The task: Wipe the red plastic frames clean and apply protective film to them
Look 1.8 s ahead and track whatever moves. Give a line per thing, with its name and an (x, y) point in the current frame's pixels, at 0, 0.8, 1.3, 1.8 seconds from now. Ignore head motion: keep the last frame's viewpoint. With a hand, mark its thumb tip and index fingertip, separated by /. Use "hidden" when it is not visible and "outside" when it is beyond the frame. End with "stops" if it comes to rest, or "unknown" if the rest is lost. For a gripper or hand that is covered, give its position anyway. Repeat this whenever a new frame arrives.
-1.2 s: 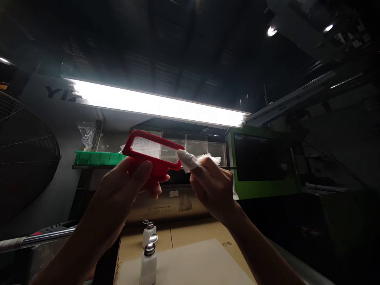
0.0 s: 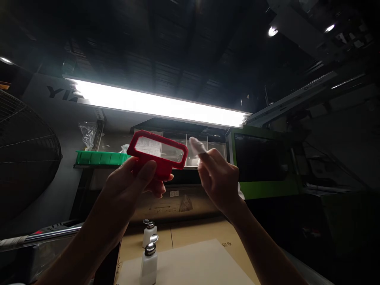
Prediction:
red plastic frame: (157, 153) (164, 151) (162, 150) (147, 143)
white wiping cloth: (198, 149) (201, 197) (198, 197) (200, 192)
left hand: (159, 162)/(165, 170) (167, 159)/(170, 166) (165, 159)/(168, 168) (154, 151)/(156, 158)
right hand: (203, 162)/(188, 147) (203, 165)/(199, 159) (194, 164)/(180, 150) (203, 162)/(193, 147)

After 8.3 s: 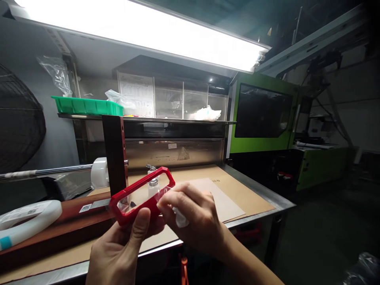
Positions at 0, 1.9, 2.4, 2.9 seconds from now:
red plastic frame: (142, 199) hidden (154, 85) hidden
white wiping cloth: (180, 218) (182, 204) (186, 155) (180, 124)
right hand: (162, 205)/(160, 209) (160, 168)/(166, 180) (166, 97)/(181, 124) (151, 55)/(172, 89)

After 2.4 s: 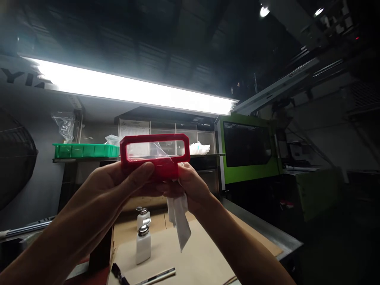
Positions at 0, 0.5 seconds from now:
red plastic frame: (155, 156) (142, 128)
white wiping cloth: (178, 207) (172, 184)
left hand: (156, 162)/(162, 156) (146, 136)/(158, 135)
right hand: (162, 166)/(173, 178) (154, 145)/(167, 159)

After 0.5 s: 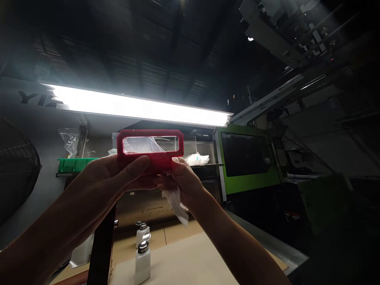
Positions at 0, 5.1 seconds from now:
right hand: (159, 163)/(169, 174) outside

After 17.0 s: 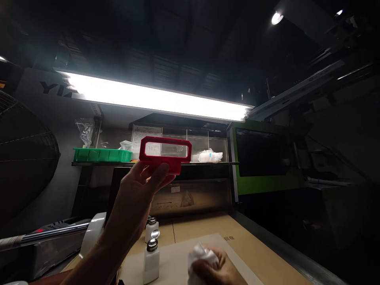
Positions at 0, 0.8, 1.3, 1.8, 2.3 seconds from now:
red plastic frame: (165, 154) (175, 177) (176, 180) (174, 190) (176, 160)
white wiping cloth: (201, 260) (185, 242) (186, 251) (194, 261) (222, 191)
left hand: (169, 162)/(165, 160) (181, 187)/(173, 187) (180, 191)/(173, 191) (181, 198)/(172, 205) (180, 170)/(176, 175)
right hand: (198, 251)/(194, 265) (181, 211)/(180, 230) (175, 258)/(177, 261) (202, 233)/(188, 220) (217, 182)/(208, 178)

